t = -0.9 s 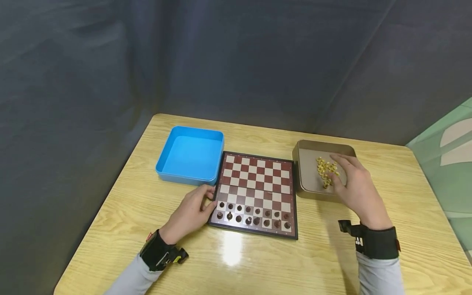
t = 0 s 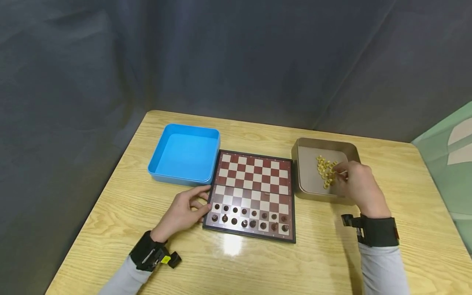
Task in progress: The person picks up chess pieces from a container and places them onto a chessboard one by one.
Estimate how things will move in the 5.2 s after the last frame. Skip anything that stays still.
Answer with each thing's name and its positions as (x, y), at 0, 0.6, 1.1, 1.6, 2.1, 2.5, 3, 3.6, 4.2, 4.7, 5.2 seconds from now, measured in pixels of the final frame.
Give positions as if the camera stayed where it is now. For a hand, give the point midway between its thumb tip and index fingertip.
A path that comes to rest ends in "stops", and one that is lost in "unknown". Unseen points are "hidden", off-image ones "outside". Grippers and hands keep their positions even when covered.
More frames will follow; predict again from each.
gold chess piece: hidden hidden hidden hidden hidden hidden hidden (306, 159) (295, 160) (287, 162) (286, 163)
right hand: (341, 175) (338, 177) (339, 179) (340, 181) (343, 181) (343, 177) (332, 163) (314, 158) (305, 158) (299, 160) (296, 161)

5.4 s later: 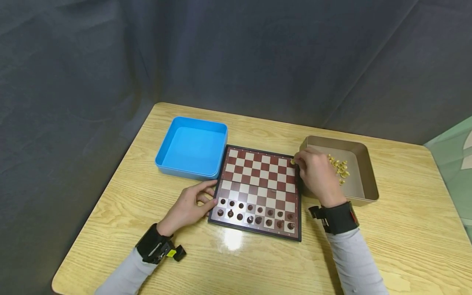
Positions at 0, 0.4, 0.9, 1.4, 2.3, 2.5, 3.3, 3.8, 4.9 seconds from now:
right hand: (303, 160) (300, 161) (300, 161) (299, 162) (306, 160) (310, 160) (345, 165) (350, 170) (350, 184)

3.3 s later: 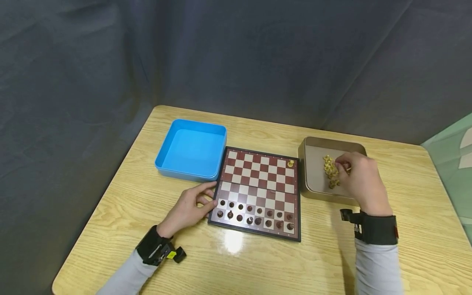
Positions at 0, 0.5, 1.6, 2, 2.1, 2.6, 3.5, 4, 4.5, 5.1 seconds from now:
small gold chess pawn: hidden hidden hidden hidden hidden (338, 179) (332, 166) (321, 165) (307, 168) (299, 170)
right hand: (343, 166) (348, 171) (348, 184) (347, 184) (347, 184) (348, 182) (341, 165) (329, 164) (316, 166) (306, 169)

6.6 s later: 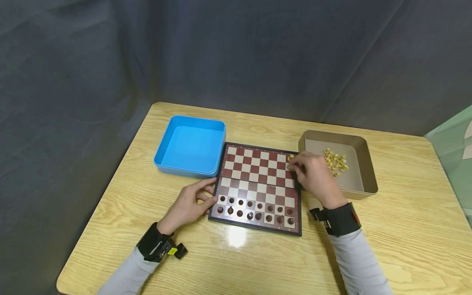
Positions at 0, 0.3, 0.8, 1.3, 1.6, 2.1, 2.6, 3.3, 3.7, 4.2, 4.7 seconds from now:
right hand: (296, 165) (297, 165) (296, 166) (296, 166) (295, 166) (297, 165) (300, 162) (321, 158) (330, 156) (344, 155) (351, 158)

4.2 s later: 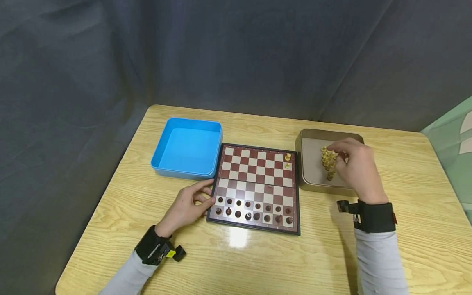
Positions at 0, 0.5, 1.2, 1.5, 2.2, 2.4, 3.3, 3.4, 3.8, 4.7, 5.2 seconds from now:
gold chess knight: hidden hidden hidden hidden hidden hidden hidden hidden (339, 166) (333, 154) (312, 151)
right hand: (341, 153) (348, 156) (349, 157) (351, 157) (350, 163) (349, 164) (345, 169) (345, 169) (344, 170) (338, 154) (318, 151)

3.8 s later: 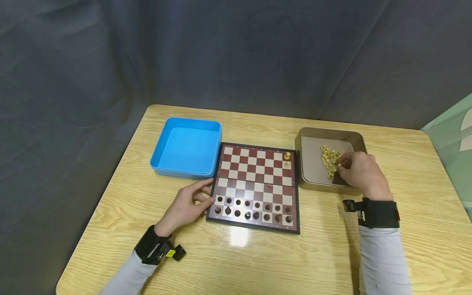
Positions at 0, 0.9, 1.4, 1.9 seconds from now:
gold chess knight: (339, 165) (332, 152) (312, 150) (298, 150)
right hand: (344, 168) (337, 152) (317, 149) (304, 148)

